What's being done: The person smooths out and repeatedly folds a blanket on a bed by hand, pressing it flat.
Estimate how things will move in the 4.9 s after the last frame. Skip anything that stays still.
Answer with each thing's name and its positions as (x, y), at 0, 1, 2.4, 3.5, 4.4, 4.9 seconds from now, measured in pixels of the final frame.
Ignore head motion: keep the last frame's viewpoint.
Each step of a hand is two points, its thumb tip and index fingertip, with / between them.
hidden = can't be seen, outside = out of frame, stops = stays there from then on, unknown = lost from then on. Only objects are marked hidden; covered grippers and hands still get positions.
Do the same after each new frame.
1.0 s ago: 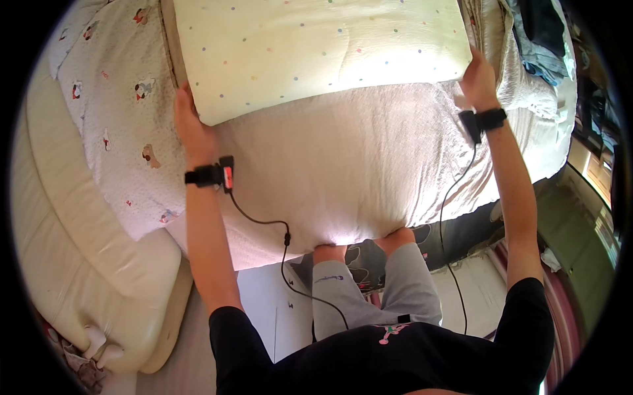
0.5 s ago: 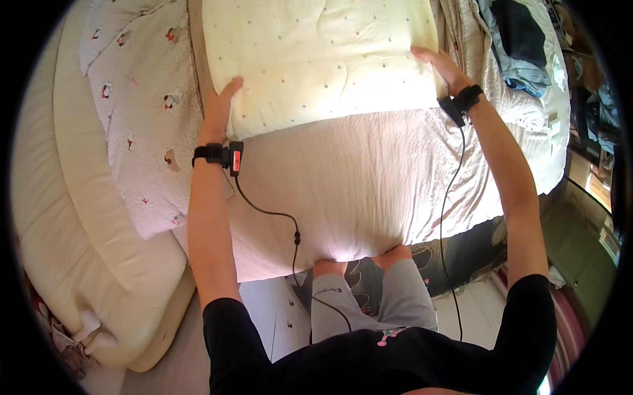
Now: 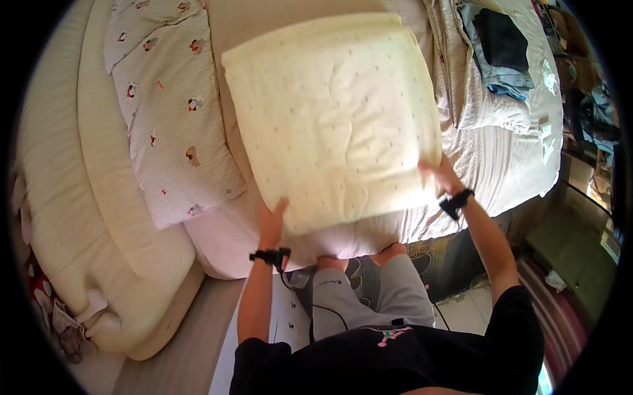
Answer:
pale yellow polka-dot blanket: (336, 123) (330, 132) (347, 165) (352, 176) (350, 163) (346, 173)
left hand: (285, 197)/(281, 188) (248, 84)/(241, 82) (301, 239)/(287, 231) (287, 225)/(279, 224) (281, 219)/(278, 209) (282, 219)/(282, 220)
right hand: (418, 163)/(420, 148) (405, 48)/(404, 43) (421, 207)/(427, 191) (425, 188)/(435, 177) (443, 186)/(435, 178) (425, 193)/(426, 189)

